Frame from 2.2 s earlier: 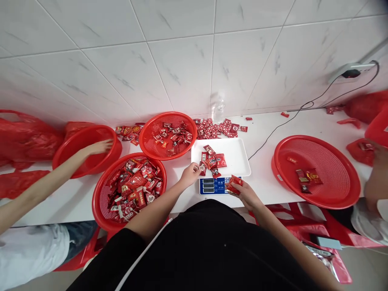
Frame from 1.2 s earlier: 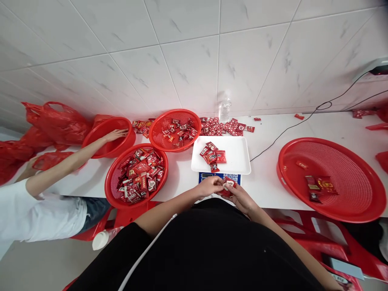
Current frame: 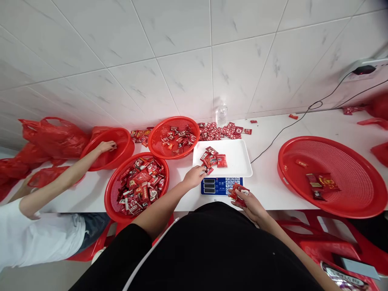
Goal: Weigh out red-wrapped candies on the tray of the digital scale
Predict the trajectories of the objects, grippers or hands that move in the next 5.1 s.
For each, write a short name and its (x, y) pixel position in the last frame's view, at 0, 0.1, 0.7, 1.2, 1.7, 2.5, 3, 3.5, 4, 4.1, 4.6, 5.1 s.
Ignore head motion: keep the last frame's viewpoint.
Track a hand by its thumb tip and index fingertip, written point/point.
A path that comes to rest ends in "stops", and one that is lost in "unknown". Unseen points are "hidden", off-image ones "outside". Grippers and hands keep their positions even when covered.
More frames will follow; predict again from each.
small stack of red candy packets: (239, 195) (238, 194) (238, 188) (237, 188) (237, 189) (232, 191) (234, 194) stops
handful of red-wrapped candies: (213, 159) (213, 159) (214, 157) (218, 158) (214, 158) (215, 160) (219, 160) (223, 159) (227, 158) (226, 162) (226, 158) (217, 153)
left hand: (205, 174)/(207, 171) (207, 172)/(208, 171) (211, 167)/(208, 163) (223, 161)/(220, 150) (210, 164)/(209, 158) (219, 171)/(214, 154) (219, 164)/(219, 157) unknown
right hand: (236, 189)/(233, 188) (236, 188)/(233, 186) (234, 181)/(232, 180) (234, 180)/(231, 180) (233, 183)/(230, 182) (227, 191)/(226, 185) (230, 194)/(228, 189) stops

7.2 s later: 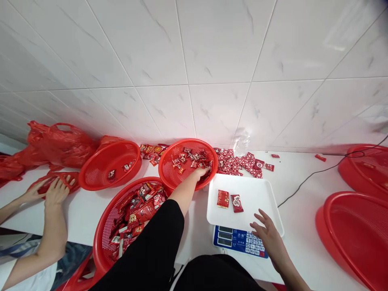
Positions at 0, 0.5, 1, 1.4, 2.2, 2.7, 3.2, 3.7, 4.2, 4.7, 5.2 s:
handful of red-wrapped candies: hidden hidden (233, 196) (237, 209) (244, 213) stops
small dark red candy: hidden hidden hidden hidden hidden hidden hidden (227, 204) (215, 202) (211, 207) (211, 209)
right hand: (255, 223)/(258, 209) (267, 229)/(269, 212) (272, 245)/(269, 226) (270, 249)/(267, 228) (253, 228)/(251, 210) (270, 245)/(263, 232) (266, 248)/(259, 236) (263, 251)/(257, 237) (265, 252)/(259, 238) (263, 252)/(257, 238) (256, 241)/(251, 229)

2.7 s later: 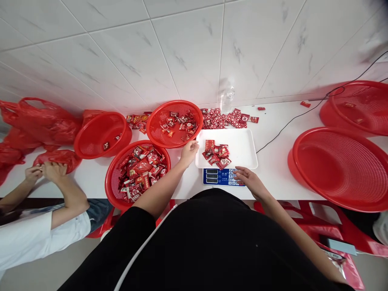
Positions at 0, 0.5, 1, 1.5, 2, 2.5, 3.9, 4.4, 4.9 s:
handful of red-wrapped candies: (216, 154) (216, 154) (216, 154) (216, 154) (216, 154) (216, 154) (211, 146) (207, 146) (309, 146)
small dark red candy: hidden hidden (207, 154) (194, 152) (191, 155) (191, 157) (188, 156) (192, 155) (194, 156)
left hand: (199, 146)/(199, 143) (198, 155)/(199, 154) (211, 157)/(209, 152) (199, 153)/(196, 152) (194, 158)/(191, 156) (194, 159)/(191, 158) (193, 158)/(191, 157) (196, 158)/(193, 157) (198, 159)/(195, 158)
right hand: (237, 173)/(235, 168) (234, 175)/(232, 170) (232, 177)/(230, 171) (233, 178)/(231, 172) (232, 178)/(230, 172) (228, 173)/(226, 167) (210, 146)/(210, 143) (205, 148)/(201, 142) (302, 146)/(311, 139)

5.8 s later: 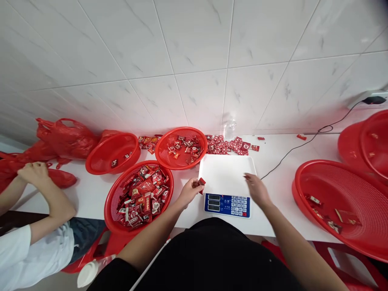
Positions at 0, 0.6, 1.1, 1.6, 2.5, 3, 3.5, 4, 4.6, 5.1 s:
small dark red candy: (200, 183) (187, 157) hidden hidden hidden hidden hidden hidden hidden hidden
handful of red-wrapped candies: hidden hidden hidden (190, 156) (191, 149) (216, 172) stops
left hand: (205, 186)/(201, 184) (193, 159)/(189, 158) (179, 147)/(172, 145) (191, 163)/(188, 152) (196, 152)/(194, 149) (209, 160)/(210, 158) unknown

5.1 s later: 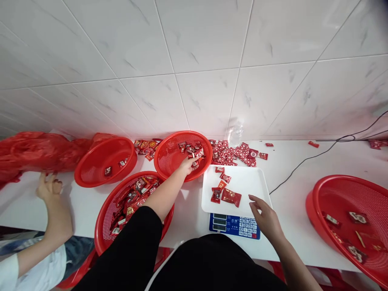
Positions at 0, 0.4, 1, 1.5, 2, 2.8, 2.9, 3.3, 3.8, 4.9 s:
handful of red-wrapped candies: (224, 190) (224, 190) (224, 190) (224, 190) (231, 190) (232, 192) (232, 192) (232, 192) (232, 192) (222, 195)
bunch of red-and-white candy packets: (196, 158) (228, 202) (244, 228) (268, 233) (278, 242) (281, 247) (281, 247) (281, 246) (281, 245) (199, 217)
left hand: (199, 158)/(196, 156) (228, 203)/(227, 194) (238, 228)/(243, 218) (221, 182)/(223, 176) (235, 188)/(231, 177) (223, 194)/(223, 191) (225, 198)/(224, 196) (226, 204)/(225, 203) (223, 220)/(221, 218) (197, 203)/(205, 205)
right hand: (252, 205)/(249, 197) (248, 206)/(241, 193) (248, 223)/(243, 211) (269, 229)/(266, 215) (278, 236)/(275, 222) (283, 243)/(278, 227) (282, 241)/(276, 226) (282, 241)/(276, 225) (281, 238)/(275, 223) (213, 202)/(219, 181)

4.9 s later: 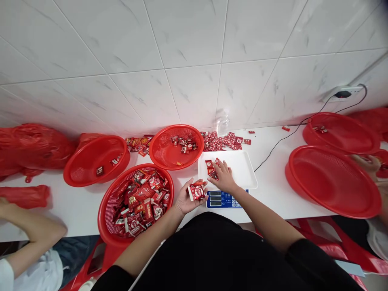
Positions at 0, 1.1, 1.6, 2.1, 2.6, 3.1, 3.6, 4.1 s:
handful of red-wrapped candies: (214, 168) (236, 161) (308, 180) stops
bunch of red-and-white candy packets: (196, 191) (185, 192) (191, 190) (188, 194) (190, 194) (212, 171) (218, 172) (216, 170)
small red candy packet: hidden (208, 163) (208, 163) (207, 165) (240, 170) hidden hidden hidden
left hand: (194, 180)/(201, 181) (184, 181)/(189, 181) (188, 179)/(194, 177) (187, 183)/(191, 183) (189, 184)/(193, 184) (209, 161)/(214, 167) (212, 165)/(214, 168) unknown
right hand: (207, 179)/(211, 163) (235, 158)/(236, 156) (345, 170)/(333, 166) (212, 173)/(210, 166) (245, 172)/(241, 169) (290, 174)/(293, 167) (227, 180)/(224, 170) (235, 180)/(233, 173)

